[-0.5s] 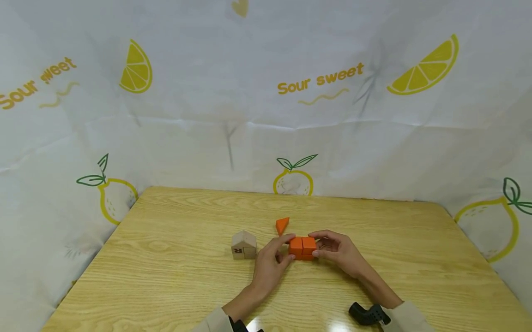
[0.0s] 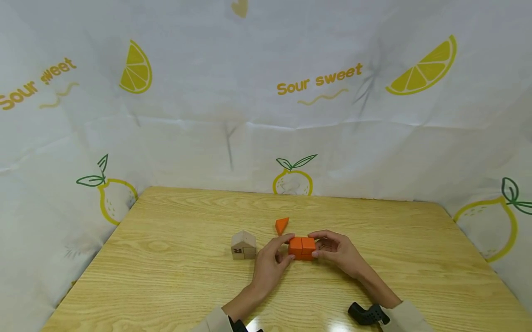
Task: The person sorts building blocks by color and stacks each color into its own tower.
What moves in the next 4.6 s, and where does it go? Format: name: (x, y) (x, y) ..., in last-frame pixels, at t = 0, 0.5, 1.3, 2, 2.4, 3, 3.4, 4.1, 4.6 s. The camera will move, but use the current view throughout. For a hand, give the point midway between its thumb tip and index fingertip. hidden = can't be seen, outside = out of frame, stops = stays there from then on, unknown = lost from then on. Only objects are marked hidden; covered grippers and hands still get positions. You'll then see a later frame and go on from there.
orange triangular block: (282, 225) (282, 225) (282, 225) (282, 225) (282, 225) (282, 226) (293, 223) (303, 222) (303, 223)
right hand: (319, 247) (318, 247) (319, 228) (300, 223) (293, 221) (292, 224) (303, 222) (309, 216) (308, 218)

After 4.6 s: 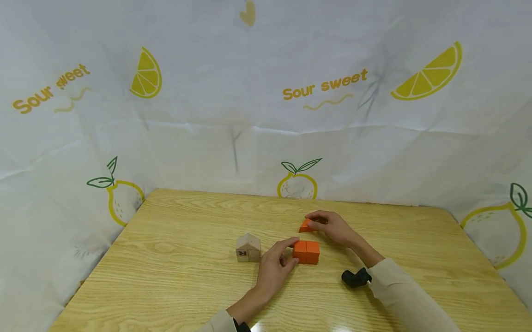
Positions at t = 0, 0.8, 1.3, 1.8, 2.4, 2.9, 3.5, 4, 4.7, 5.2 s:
orange triangular block: (308, 226) (308, 231) (309, 233) (309, 231) (316, 230) (311, 237) (308, 243) stops
right hand: (313, 221) (315, 229) (316, 232) (318, 230) (328, 230) (322, 237) (316, 243) stops

